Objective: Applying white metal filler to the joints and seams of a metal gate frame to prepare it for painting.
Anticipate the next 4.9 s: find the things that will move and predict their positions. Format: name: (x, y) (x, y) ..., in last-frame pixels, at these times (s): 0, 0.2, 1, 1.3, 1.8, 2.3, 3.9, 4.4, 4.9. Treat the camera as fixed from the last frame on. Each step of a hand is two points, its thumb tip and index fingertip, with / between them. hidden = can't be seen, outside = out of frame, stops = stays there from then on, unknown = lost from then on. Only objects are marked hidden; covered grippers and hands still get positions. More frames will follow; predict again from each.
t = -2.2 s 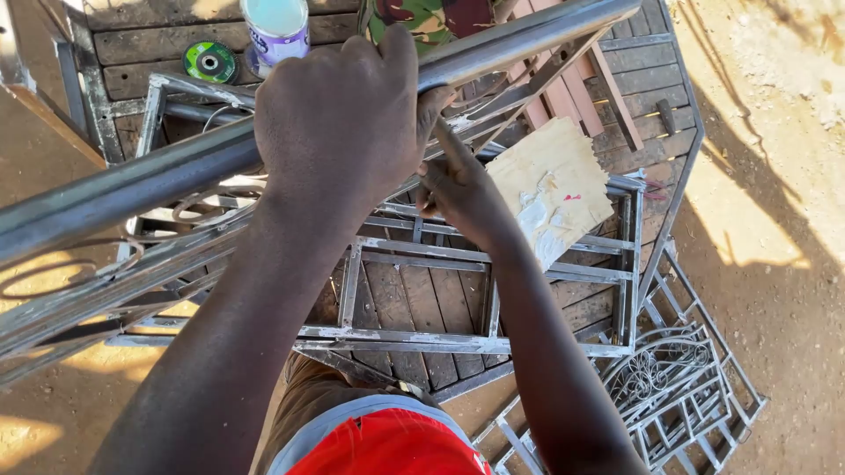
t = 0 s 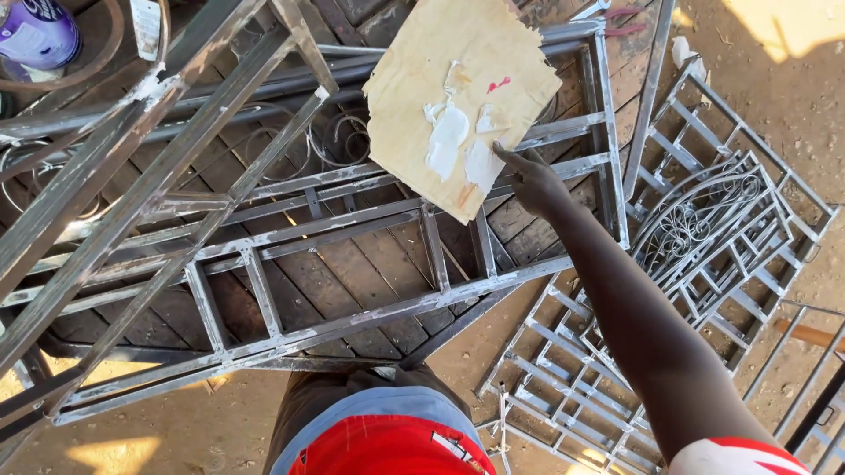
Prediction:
metal gate frame with round top rail and scrolls: hidden hidden hidden (22, 276) outside outside (13, 120) outside outside
right hand: (515, 177)/(495, 149) (514, 177)/(491, 151) (508, 187)/(480, 159) (491, 184)/(492, 159) (396, 260)/(397, 242) (314, 165)/(350, 120) (290, 89)/(324, 62) (284, 88)/(335, 75) (289, 85)/(317, 85)

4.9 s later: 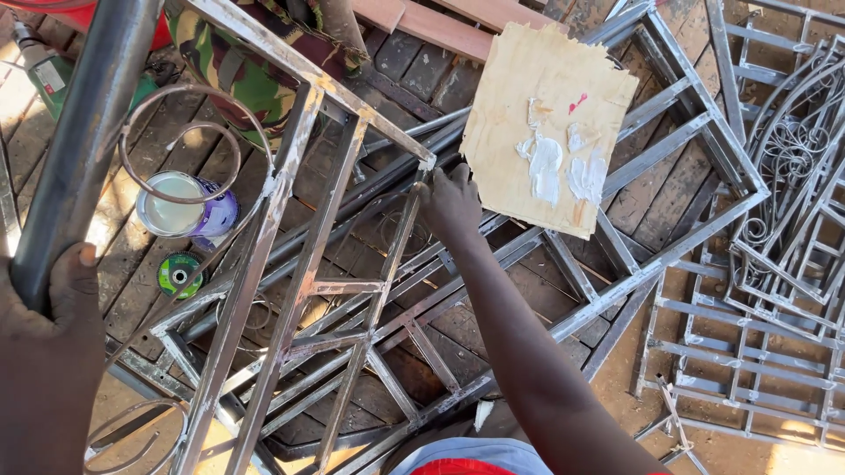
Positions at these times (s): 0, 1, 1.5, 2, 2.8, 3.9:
metal gate frame with round top rail and scrolls: (240, 297) (319, 400) (344, 386) (314, 382) (316, 400) (331, 419)
left hand: (83, 250)/(40, 278) (241, 355)/(185, 370) (289, 349)/(213, 358) (253, 345)/(179, 371) (263, 359)/(186, 364) (284, 367)/(207, 374)
right hand: (419, 182)/(435, 171) (455, 221)/(445, 136) (426, 116)/(411, 18) (382, 103)/(379, 11) (374, 123)/(340, 36) (392, 153)/(397, 28)

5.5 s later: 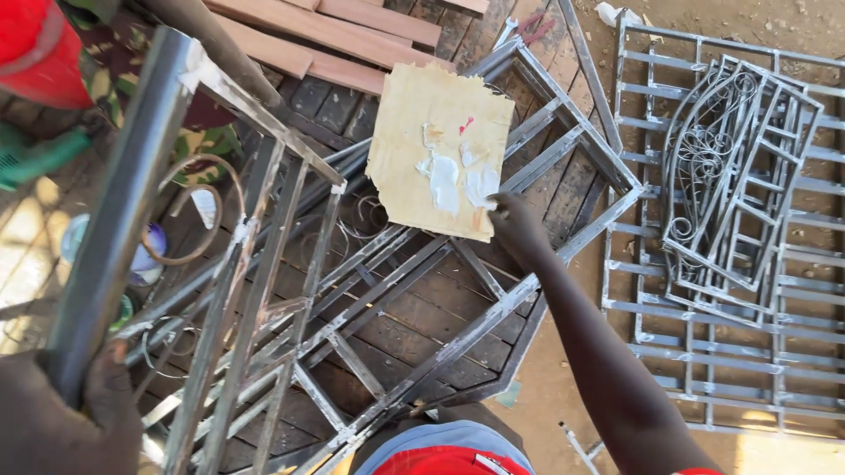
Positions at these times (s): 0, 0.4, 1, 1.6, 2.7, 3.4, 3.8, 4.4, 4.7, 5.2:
metal gate frame with round top rail and scrolls: (211, 343) (231, 357) (183, 303) (168, 243) (146, 245) (194, 231) stops
small wood chip scraper: (473, 153) (473, 153) (479, 152) (486, 128) (504, 139) (510, 164) (516, 187) (499, 156) (483, 165) (479, 169)
left hand: (118, 344)/(52, 363) (181, 375)/(116, 393) (91, 202)/(27, 211) outside (29, 154)/outside (363, 248)/(361, 247) (478, 236)/(474, 254) (456, 230)/(452, 237) stops
right hand: (488, 210)/(485, 197) (486, 158)/(491, 136) (486, 153)/(488, 142) (488, 133)/(498, 128) (514, 152)/(520, 153) (524, 176)/(537, 166) (525, 179)/(525, 182) (505, 147)/(503, 141) (488, 156)/(487, 148) (483, 162)/(484, 151)

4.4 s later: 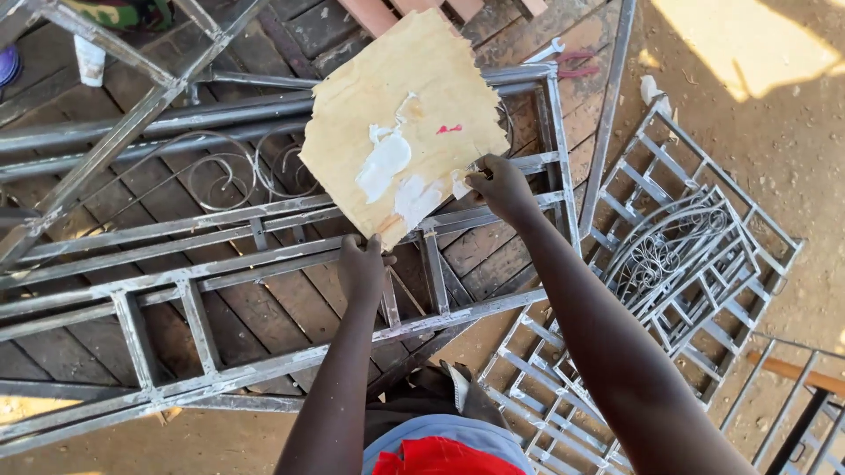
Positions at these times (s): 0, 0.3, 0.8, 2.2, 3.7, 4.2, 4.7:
small wood chip scraper: (462, 183) (442, 183) (436, 185) (422, 193) (444, 183) (443, 175) (439, 165)
right hand: (472, 178)/(475, 169) (452, 176)/(457, 167) (444, 180)/(453, 168) (422, 197)/(438, 198) (451, 176)/(454, 176) (444, 174)/(449, 163) (448, 163)/(452, 150)

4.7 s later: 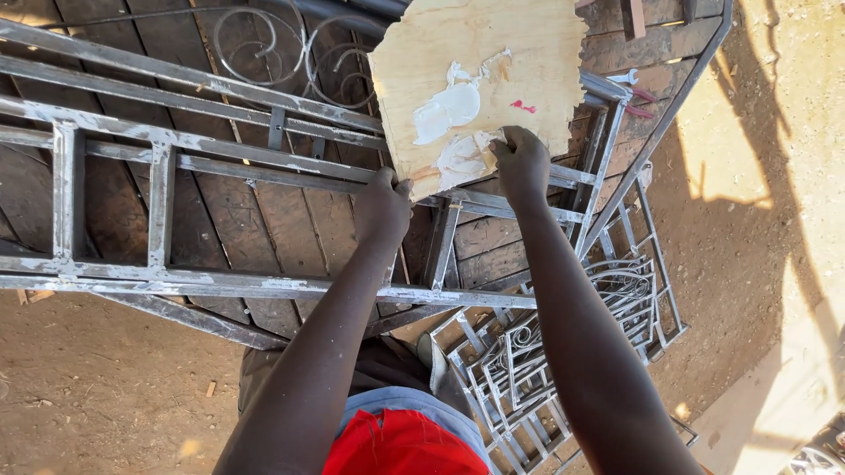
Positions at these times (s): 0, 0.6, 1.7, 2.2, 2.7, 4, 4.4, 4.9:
plywood mixing board with filler: (478, 86) (479, 89) (480, 83) (473, 83) (478, 82) (473, 109) stops
small wood chip scraper: (488, 142) (467, 147) (473, 182) (457, 177) (444, 171) (226, 459) outside outside
left hand: (409, 181)/(404, 188) (411, 181)/(405, 189) (410, 181)/(402, 185) (410, 181)/(403, 182) (410, 184)/(406, 187) (173, 440)/(196, 388) outside outside
right hand: (498, 144)/(506, 134) (473, 147)/(478, 135) (483, 170)/(482, 172) (472, 168)/(470, 168) (460, 157)/(461, 159) (204, 458)/(216, 395) outside outside

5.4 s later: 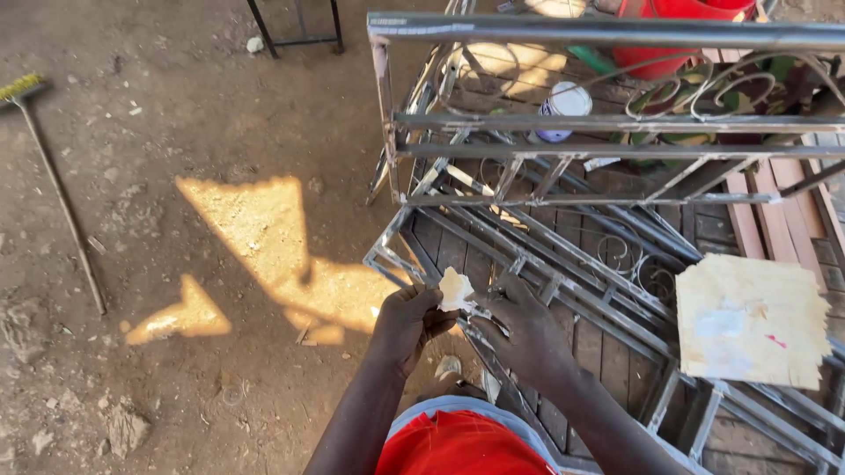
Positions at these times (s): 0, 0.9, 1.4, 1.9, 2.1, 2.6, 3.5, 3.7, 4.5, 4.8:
metal gate frame with round top rail and scrolls: (621, 121) (544, 129) (488, 138) (483, 140) (485, 140) (491, 139) stops
small wood chip scraper: (456, 289) outside (479, 18) (476, 10) (479, 19) (477, 22) (479, 28) (479, 30) stops
left hand: (439, 293)/(439, 299) outside outside/(475, 0) outside outside outside (468, 2)/outside (469, 3)/outside (467, 3)/(477, 1) (462, 1)/outside
right hand: (471, 322)/(469, 298) (428, 146)/(438, 125) (306, 91)/(368, 86) (313, 33)/(381, 51) (307, 23)/(351, 45) (321, 42)/(366, 63) (312, 45)/(359, 43) (338, 61)/(373, 60) (309, 32)/(363, 36) (303, 34)/(360, 47)

